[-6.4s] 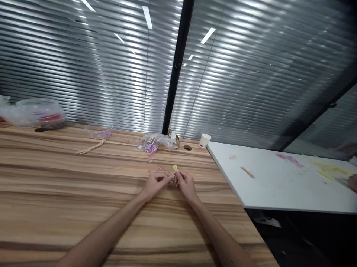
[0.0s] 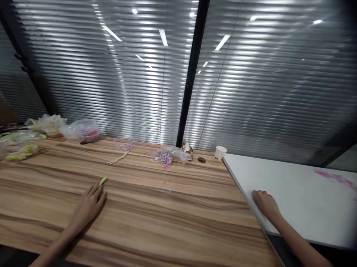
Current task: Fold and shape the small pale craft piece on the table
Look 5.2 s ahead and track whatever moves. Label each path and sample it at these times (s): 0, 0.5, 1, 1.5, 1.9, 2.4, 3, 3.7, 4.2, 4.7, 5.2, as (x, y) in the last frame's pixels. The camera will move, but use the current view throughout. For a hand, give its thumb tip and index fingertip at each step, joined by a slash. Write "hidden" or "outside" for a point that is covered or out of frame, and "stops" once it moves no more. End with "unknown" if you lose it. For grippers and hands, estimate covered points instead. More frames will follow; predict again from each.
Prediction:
pale beige string bundle: hidden (197, 197) (183, 182) (182, 184) (181, 185) (181, 188) (184, 187) (183, 188) (181, 189) (182, 189) (187, 187)
left hand: (106, 195)/(107, 186) (146, 207)/(152, 199) (178, 184)/(180, 178) (180, 188)/(182, 183) (179, 190)/(183, 188) (181, 192)/(182, 186) (175, 188)/(181, 184) (174, 185)/(176, 187) (176, 186)/(175, 191) (176, 186)/(175, 194) (178, 187)/(176, 197)

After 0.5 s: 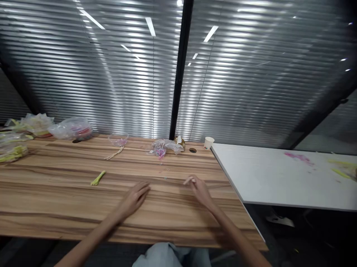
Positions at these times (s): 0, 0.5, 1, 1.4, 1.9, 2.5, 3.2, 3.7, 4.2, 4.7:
pale beige string bundle: (189, 180) (177, 170) (175, 171) (175, 172) (175, 174) (177, 173) (177, 175) (175, 175) (176, 175) (180, 173)
left hand: (146, 193)/(150, 186) (172, 171)/(174, 166) (174, 174)/(176, 171) (173, 177)/(177, 174) (175, 177)/(176, 173) (170, 175)/(175, 171) (169, 172)/(170, 174) (170, 173)/(170, 178) (171, 173)/(170, 180) (173, 174)/(171, 182)
right hand: (191, 181)/(187, 183) (175, 171)/(169, 174) (174, 174)/(170, 173) (172, 173)/(169, 170) (176, 172)/(170, 175) (176, 172)/(173, 178) (171, 174)/(172, 174) (172, 177)/(172, 179) (172, 176)/(173, 179) (175, 173)/(176, 176)

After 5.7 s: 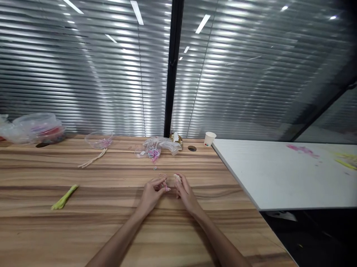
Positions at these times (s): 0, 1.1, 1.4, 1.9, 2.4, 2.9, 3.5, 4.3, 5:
pale beige string bundle: (178, 179) (168, 187) (170, 184) (176, 179) (169, 183) (167, 189) (170, 191) (170, 186) (171, 184)
left hand: (169, 188)/(169, 178) (173, 192)/(173, 184) (172, 189)/(173, 187) (175, 194)/(174, 198) (168, 183)/(168, 187) (167, 182)/(165, 188) (170, 185)/(168, 190) (165, 179)/(162, 171) (168, 182)/(167, 176)
right hand: (177, 182)/(174, 175) (171, 188)/(168, 189) (173, 185)/(171, 185) (176, 179)/(176, 182) (173, 184)/(171, 184) (168, 190)/(166, 190) (169, 190)/(166, 191) (171, 184)/(171, 185) (173, 182)/(173, 181)

